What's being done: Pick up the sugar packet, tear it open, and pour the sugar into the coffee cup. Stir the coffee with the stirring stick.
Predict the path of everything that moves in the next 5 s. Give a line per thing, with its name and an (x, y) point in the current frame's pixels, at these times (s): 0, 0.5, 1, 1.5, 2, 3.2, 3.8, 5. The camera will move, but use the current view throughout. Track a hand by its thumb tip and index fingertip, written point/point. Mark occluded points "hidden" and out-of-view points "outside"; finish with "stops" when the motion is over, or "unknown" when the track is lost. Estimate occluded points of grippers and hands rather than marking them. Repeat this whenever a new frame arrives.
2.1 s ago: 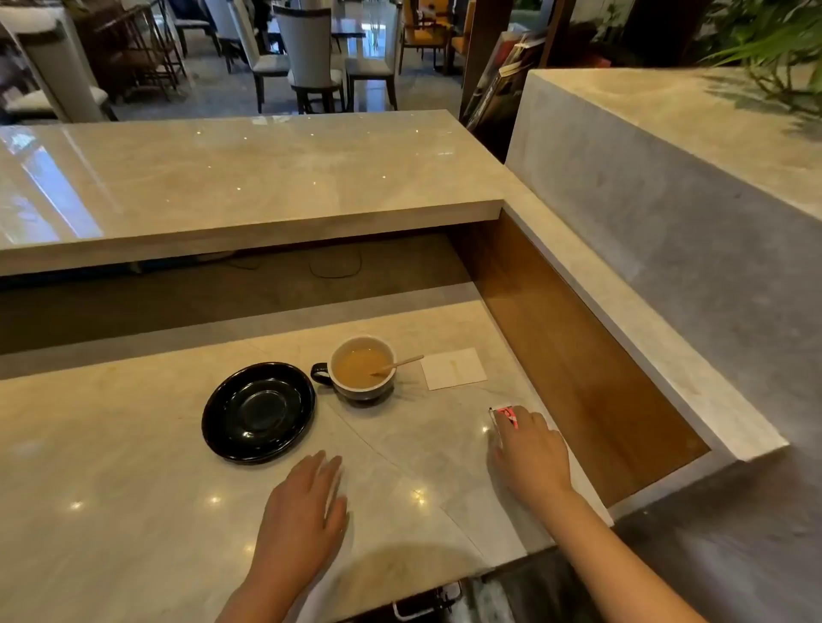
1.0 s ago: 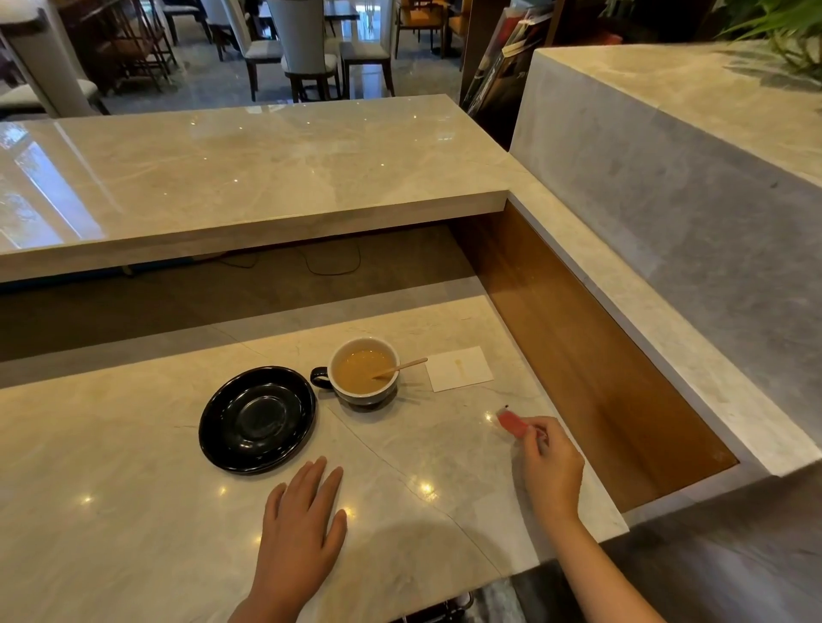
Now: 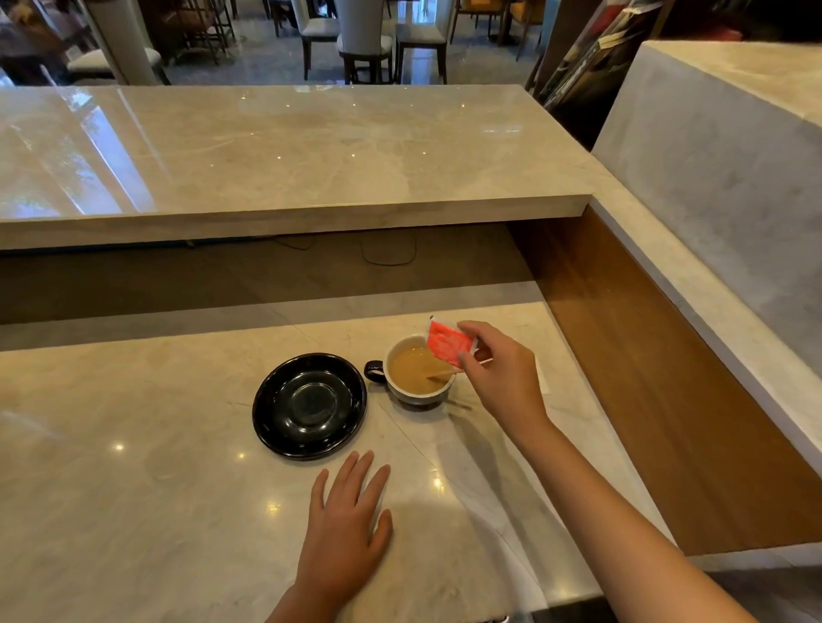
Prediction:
red sugar packet: (450, 343) (428, 338) (462, 340) (537, 402) (599, 447) (583, 445) stops
wooden stirring stick: (450, 372) (450, 372) (450, 372) (450, 372) (450, 372) (450, 372) (423, 357) (447, 352)
right hand: (452, 348)/(457, 321) (440, 339)/(433, 314) (463, 359)/(466, 339) (537, 416)/(540, 413) (601, 460)/(602, 444) (468, 369)/(483, 343) (441, 348)/(437, 342) (462, 346)/(461, 346)

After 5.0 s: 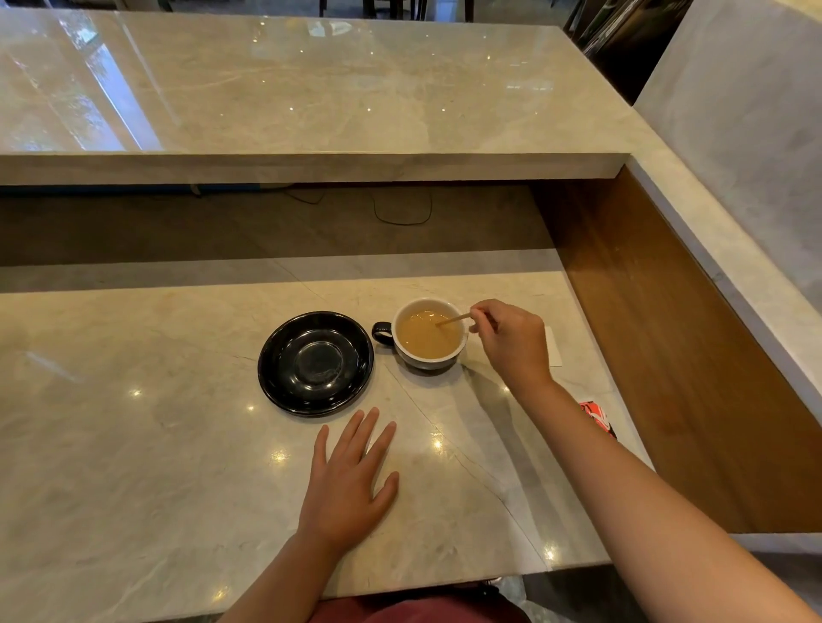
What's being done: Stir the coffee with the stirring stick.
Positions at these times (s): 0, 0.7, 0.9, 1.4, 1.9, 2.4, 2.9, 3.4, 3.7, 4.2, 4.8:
wooden stirring stick: (459, 317) (432, 327) (444, 315) (457, 345) (444, 317) (460, 345) (434, 322) (458, 344) (444, 350) (487, 344) (551, 345)
right hand: (476, 312)/(474, 312) (449, 319)/(445, 314) (460, 305)/(457, 305) (470, 336)/(467, 333) (460, 309)/(455, 306) (470, 337)/(467, 334) (455, 317)/(448, 314) (468, 344)/(467, 344) (461, 342)/(451, 345) (533, 336)/(517, 339) (569, 361)/(565, 352)

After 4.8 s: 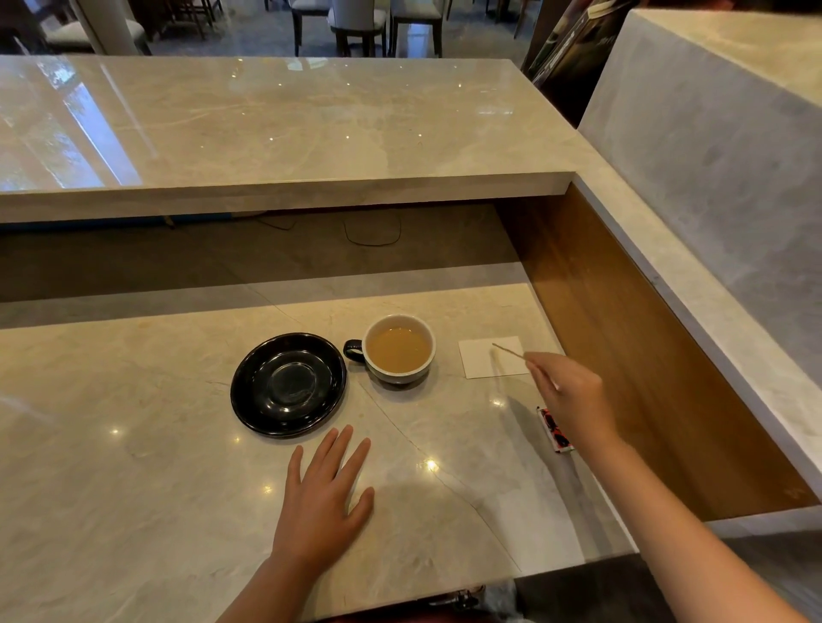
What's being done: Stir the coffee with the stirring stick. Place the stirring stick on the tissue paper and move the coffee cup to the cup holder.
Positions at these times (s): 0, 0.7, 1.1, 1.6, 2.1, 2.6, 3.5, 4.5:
wooden stirring stick: (515, 353) (492, 374) stops
black coffee cup with white interior: (398, 349) (398, 349) (398, 349) (398, 349) (394, 349) (389, 353) (282, 363) (274, 369)
right hand: (530, 367)/(526, 359) (505, 432)/(502, 408) (501, 434)/(500, 417) (407, 386)/(413, 332) (386, 382)/(379, 311) (375, 388)/(374, 323) (271, 403)/(268, 335) (266, 409)/(257, 338)

